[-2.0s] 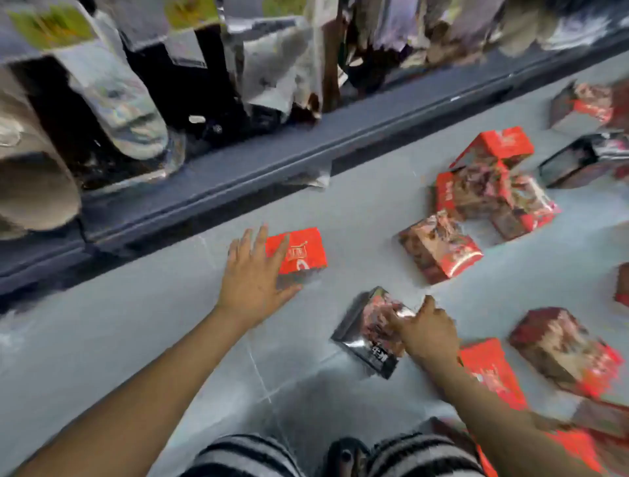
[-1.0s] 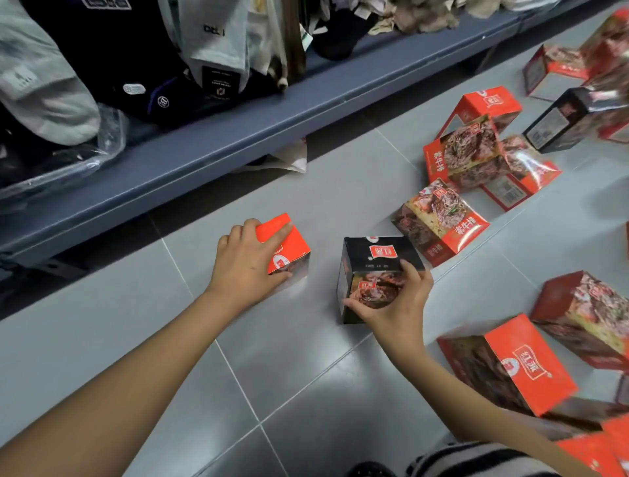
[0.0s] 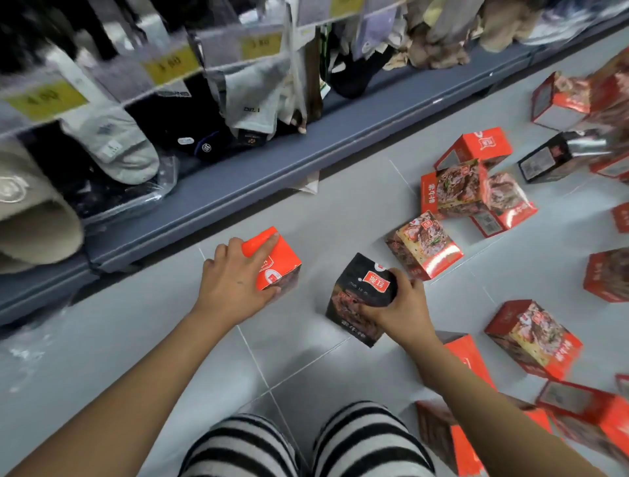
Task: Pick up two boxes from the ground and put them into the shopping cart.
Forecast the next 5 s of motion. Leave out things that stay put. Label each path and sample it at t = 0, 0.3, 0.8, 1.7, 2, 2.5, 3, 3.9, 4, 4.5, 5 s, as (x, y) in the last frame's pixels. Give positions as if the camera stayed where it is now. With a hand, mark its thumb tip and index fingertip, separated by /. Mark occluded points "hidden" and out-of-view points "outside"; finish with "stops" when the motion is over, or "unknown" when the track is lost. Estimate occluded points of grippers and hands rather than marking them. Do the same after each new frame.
red snack box: (272, 263) (138, 245) hidden hidden hidden hidden hidden hidden hidden hidden hidden
black snack box: (362, 298) (387, 325) hidden hidden hidden hidden hidden hidden hidden hidden hidden
left hand: (281, 286)/(269, 229) (163, 314)/(113, 145) unknown
right hand: (358, 306)/(383, 269) (356, 339)/(398, 232) unknown

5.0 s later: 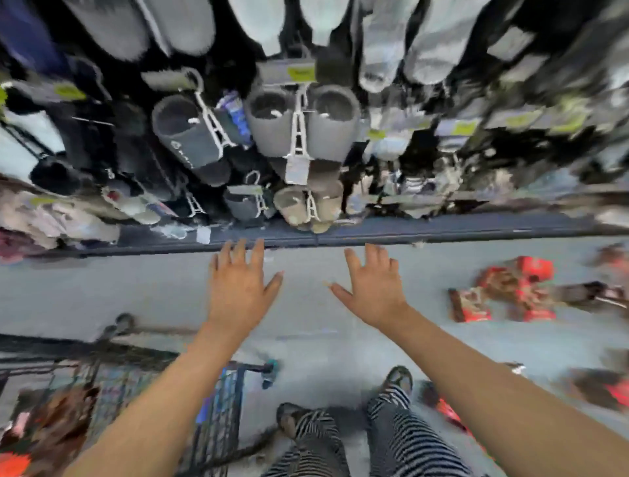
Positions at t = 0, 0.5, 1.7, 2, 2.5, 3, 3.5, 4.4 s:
red snack box: hidden (534, 351) (474, 379) (482, 377) (491, 370) (561, 329) outside (106, 357)
red snack box: hidden hidden (482, 415) (490, 410) (499, 404) (555, 389) outside (276, 268)
left hand: (279, 277)/(255, 253) (478, 296)/(469, 262) (458, 379)/(485, 386) (468, 379)/(495, 382) (475, 373)/(500, 374) (519, 330)/(558, 325) (574, 287)/(616, 251) (180, 342)/(143, 268)
right hand: (331, 279)/(350, 244) (536, 345)/(560, 344) (468, 415)/(499, 416) (474, 410)/(502, 420) (481, 404)/(514, 417) (543, 396)/(580, 393) outside (291, 293)/(278, 226)

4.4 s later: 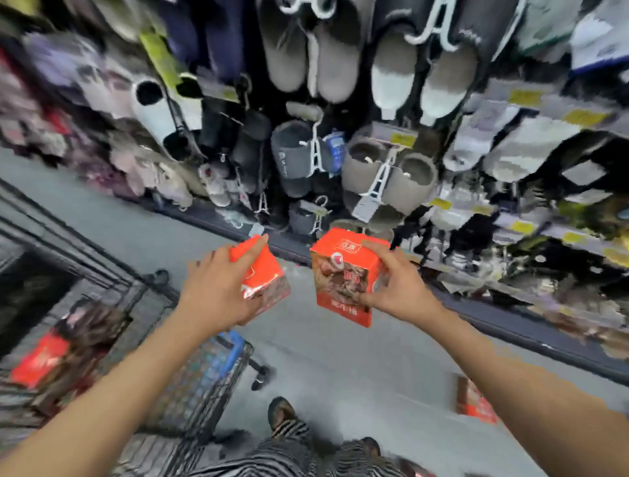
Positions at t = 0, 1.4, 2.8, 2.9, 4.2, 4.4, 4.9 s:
red snack box: (259, 275) (43, 373) (44, 366) (41, 365) hidden hidden hidden
red snack box: (347, 275) (84, 331) (89, 327) (91, 327) hidden hidden hidden
left hand: (269, 295)/(262, 234) (84, 383)/(55, 355) (84, 369)/(34, 366) (84, 370)/(21, 367) outside outside outside
right hand: (352, 299)/(361, 245) (112, 336)/(86, 315) (103, 340)/(102, 300) (105, 340)/(103, 301) outside outside outside

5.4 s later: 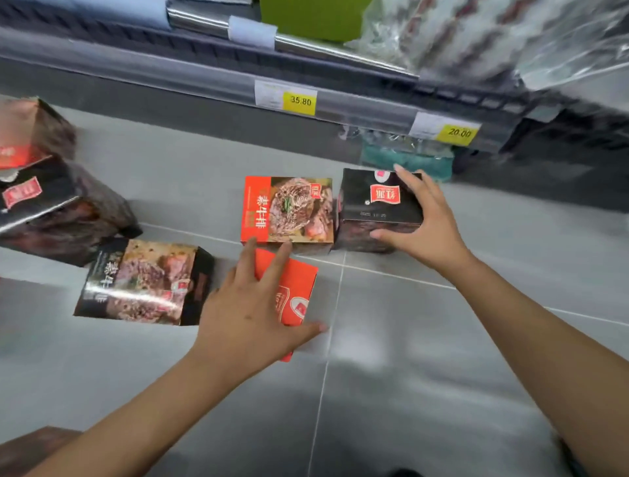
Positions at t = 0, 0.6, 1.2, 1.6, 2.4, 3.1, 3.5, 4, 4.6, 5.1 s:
red snack box: (285, 298) (284, 285) hidden hidden hidden hidden hidden hidden hidden hidden
left hand: (330, 325)/(286, 236) (308, 316)/(285, 244) unknown
right hand: (372, 233)/(393, 168) (375, 256)/(405, 206) unknown

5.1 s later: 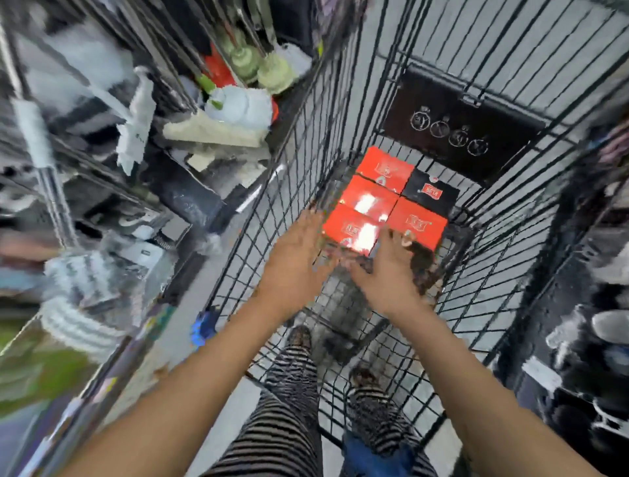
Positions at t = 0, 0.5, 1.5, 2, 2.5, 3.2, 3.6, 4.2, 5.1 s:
black snack box: (166, 455) (166, 455) (166, 455) (167, 462) (153, 454) (166, 458) (164, 455) (137, 473) outside
red snack box: (154, 398) (154, 398) (154, 398) (155, 402) (157, 414) (144, 423) (144, 418) (139, 420) outside
left hand: (338, 255)/(316, 205) (55, 474)/outside outside (190, 449)/(156, 434) (157, 454)/(123, 475) (181, 454)/(147, 457) (175, 451)/(144, 454) (142, 471)/(113, 475) outside
right hand: (346, 257)/(382, 220) (110, 442)/(131, 363) (145, 437)/(129, 414) (175, 396)/(140, 393) (151, 427)/(145, 406) (164, 420)/(134, 412) (167, 414)/(143, 409) (146, 417)/(128, 403) outside

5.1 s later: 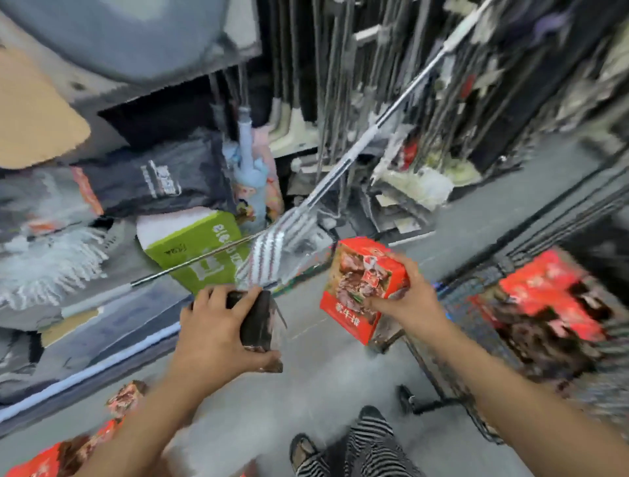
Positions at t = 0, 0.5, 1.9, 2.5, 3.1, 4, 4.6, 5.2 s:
black snack box: (255, 328) (526, 280) (495, 306) (506, 303) (533, 291) hidden hidden hidden
red snack box: (362, 288) (618, 334) (538, 333) (541, 338) (590, 336) hidden hidden hidden
left hand: (283, 361)/(256, 293) (548, 324)/(535, 245) (496, 320)/(492, 280) (518, 306)/(504, 278) (565, 276)/(557, 243) outside outside (163, 460)/(133, 471)
right hand: (362, 307)/(379, 254) (585, 348)/outside (506, 339)/(571, 337) (529, 334)/(565, 349) (534, 289)/(551, 278) (230, 432)/(218, 381) (166, 444)/(149, 418) (189, 420)/(162, 416)

